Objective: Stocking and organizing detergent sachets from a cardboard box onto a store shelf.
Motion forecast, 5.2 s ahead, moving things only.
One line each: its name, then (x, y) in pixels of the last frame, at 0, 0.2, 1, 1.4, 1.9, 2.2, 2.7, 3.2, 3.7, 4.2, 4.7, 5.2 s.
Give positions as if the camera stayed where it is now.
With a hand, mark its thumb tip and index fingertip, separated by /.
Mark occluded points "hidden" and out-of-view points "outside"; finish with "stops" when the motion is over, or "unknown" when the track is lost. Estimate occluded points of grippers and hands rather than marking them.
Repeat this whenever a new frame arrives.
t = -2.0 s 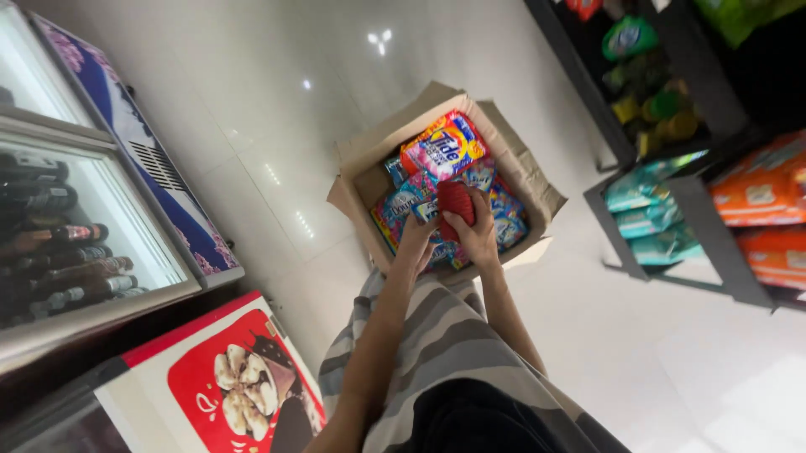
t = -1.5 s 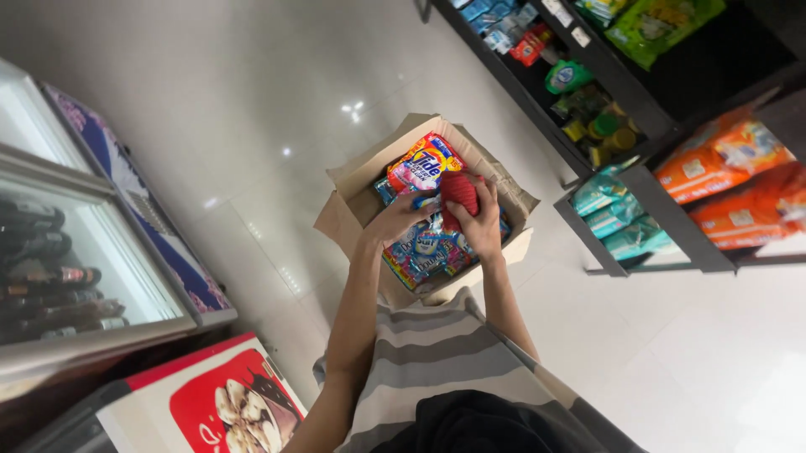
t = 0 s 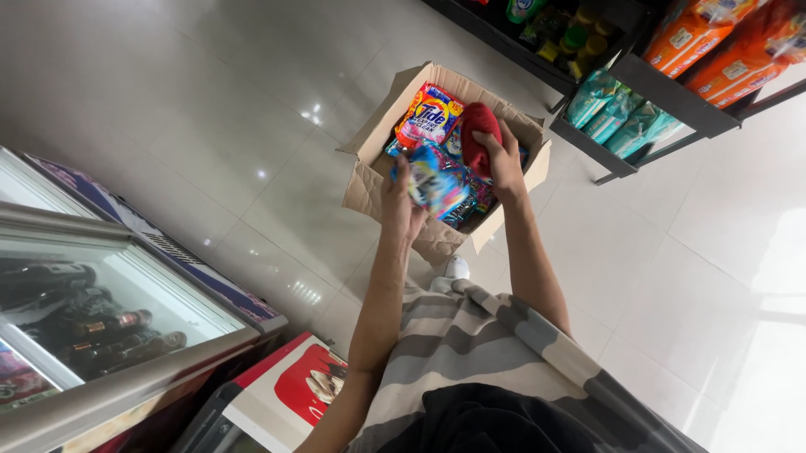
red cloth: (479, 136) (438, 171) (492, 184) (513, 236) (482, 228) (486, 205) stops
bunch of blue Surf sachets: (431, 181) (416, 179) (435, 233) (447, 239) (472, 206) (480, 187) (483, 182) (498, 185) (502, 186) (497, 195) stops
left hand: (401, 163)/(417, 152) (398, 147)/(414, 140) (438, 208)/(454, 216) (446, 233)/(441, 220) (470, 199)/(466, 198) (483, 187)/(478, 178) (483, 190)/(479, 176) (498, 190)/(497, 180) (496, 173)/(499, 182) (498, 188)/(496, 192) (502, 189)/(500, 189) (489, 188)/(491, 187)
right hand: (476, 132)/(479, 119) (439, 172)/(439, 149) (486, 188)/(498, 170) (508, 232)/(518, 222) (477, 229)/(495, 217) (489, 210)/(512, 201) (497, 218)/(506, 216) (517, 207)/(525, 207) (515, 190)/(520, 191) (549, 199)/(558, 195) unknown

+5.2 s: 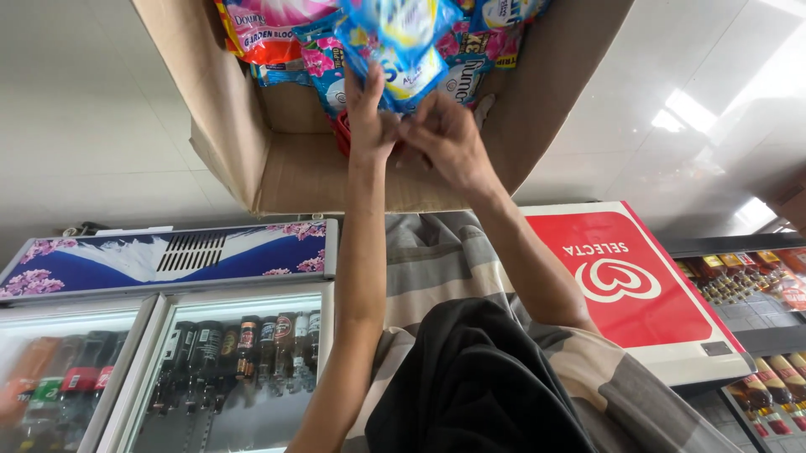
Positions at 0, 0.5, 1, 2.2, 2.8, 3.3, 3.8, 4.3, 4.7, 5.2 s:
bunch of blue Surf sachets: (398, 63) (373, 59) (369, 56) (385, 74) (382, 89) (364, 86) (370, 77) (363, 80) (366, 70) (369, 80)
left hand: (363, 79)/(368, 44) (363, 64)/(349, 40) (352, 69)/(349, 46) (385, 85)/(370, 55) (367, 84)/(361, 55) (349, 84)/(346, 67) (307, 85)/(345, 55) (359, 91)/(350, 66) (295, 87)/(334, 49) (362, 96)/(352, 52)

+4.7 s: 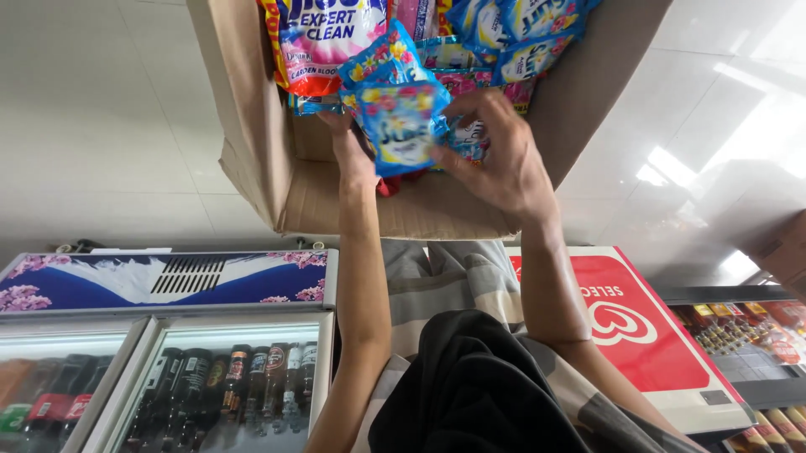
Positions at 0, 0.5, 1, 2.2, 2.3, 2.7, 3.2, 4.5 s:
bunch of blue Surf sachets: (395, 101) (399, 110) (392, 104) (401, 103) (400, 104) (400, 129) (407, 113) (384, 109)
left hand: (330, 113)/(366, 81) (393, 124)/(384, 84) (348, 102)/(373, 80) (383, 114)/(378, 85) (382, 113)/(377, 84) (364, 150)/(379, 99) (377, 138)/(381, 89) (369, 124)/(365, 88)
right hand: (439, 140)/(463, 108) (534, 26)/outside (523, 63)/(507, 71) (522, 104)/(508, 96) (517, 116)/(500, 106) (456, 76)/(460, 31) unknown

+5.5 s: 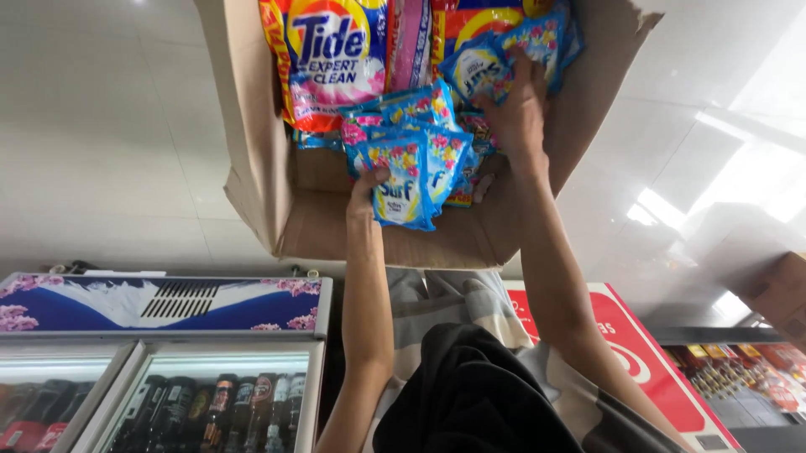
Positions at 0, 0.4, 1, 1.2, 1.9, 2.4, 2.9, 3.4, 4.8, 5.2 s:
bunch of blue Surf sachets: (405, 164) (402, 171) (401, 155) (402, 159) (408, 164) (398, 169) (387, 255) (348, 287) outside outside
left hand: (386, 178)/(394, 145) (389, 182)/(389, 148) (391, 169)/(394, 136) (377, 174)/(393, 137) (387, 181)/(387, 143) (386, 187)/(387, 150) (382, 241)/(381, 201) (335, 276)/(317, 239) outside outside
right hand: (482, 89)/(517, 44) (468, 112)/(484, 90) (454, 203)/(461, 173) (395, 178)/(399, 151) (504, 92)/(538, 59) (462, 208)/(481, 154) (399, 301)/(385, 294) (346, 360)/(346, 279) outside outside

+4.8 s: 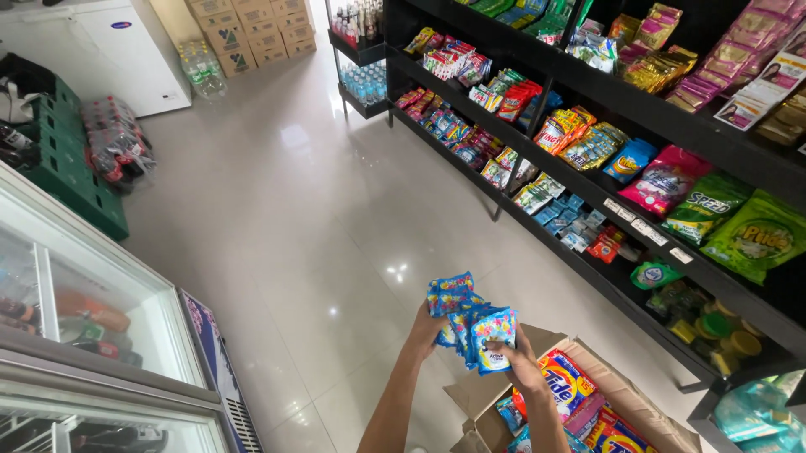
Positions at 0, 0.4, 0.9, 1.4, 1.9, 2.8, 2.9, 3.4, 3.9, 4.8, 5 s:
bunch of blue Surf sachets: (472, 327) (464, 332) (486, 377) outside outside (357, 203) (335, 167) (316, 118) (294, 106) (438, 188) (470, 204)
blue Surf sachet: hidden hidden hidden hidden hidden hidden hidden hidden hidden (454, 190) (489, 213)
left hand: (455, 316)/(451, 294) (451, 327)/(444, 292) (475, 373)/(474, 348) outside/(572, 449) outside/(573, 439) (365, 210)/(356, 192) (342, 181)/(333, 161) (325, 133)/(304, 103) (284, 116)/(298, 103) (437, 194)/(435, 169) (473, 212)/(472, 189)
right hand: (490, 345)/(496, 316) (483, 348)/(486, 322) (507, 400)/(506, 372) outside outside (370, 211)/(397, 172) (372, 174)/(387, 157) (353, 124)/(333, 111) (290, 66)/(307, 35) (451, 198)/(479, 178) (489, 212)/(509, 207)

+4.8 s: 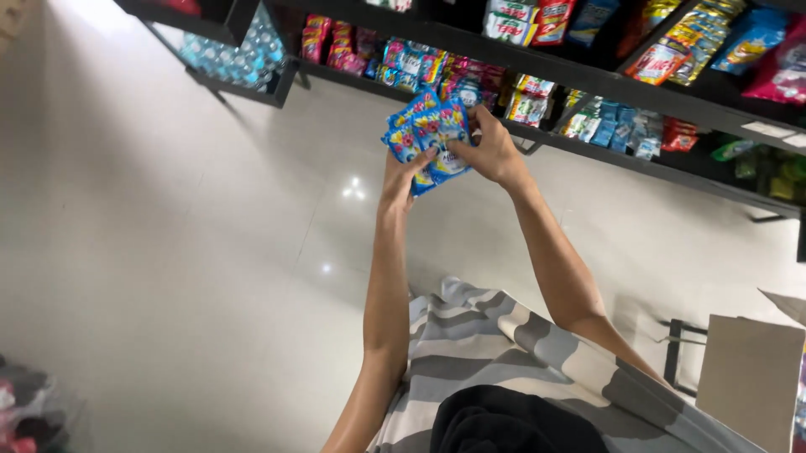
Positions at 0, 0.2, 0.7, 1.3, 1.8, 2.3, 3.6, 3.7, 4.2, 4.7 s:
bunch of blue Surf sachets: (427, 141) (463, 141) (540, 72) (465, 17) (459, 13) outside (476, 1) (476, 2) (475, 2) outside
blue Surf sachet: (443, 136) (486, 141) (559, 68) outside outside (493, 6) (493, 6) (493, 6) (493, 6) hidden
blue Surf sachet: hidden hidden hidden hidden hidden outside (512, 7) (512, 12) (508, 9) (516, 6)
left hand: (430, 148)/(414, 123) (471, 147)/(457, 124) (533, 75)/(524, 54) (469, 15)/(462, 0) (458, 11)/outside outside outside outside outside outside
right hand: (445, 145)/(460, 111) (485, 140)/(501, 124) (568, 63)/(589, 34) outside outside outside (521, 11)/outside (524, 10)/outside (508, 10)/outside outside

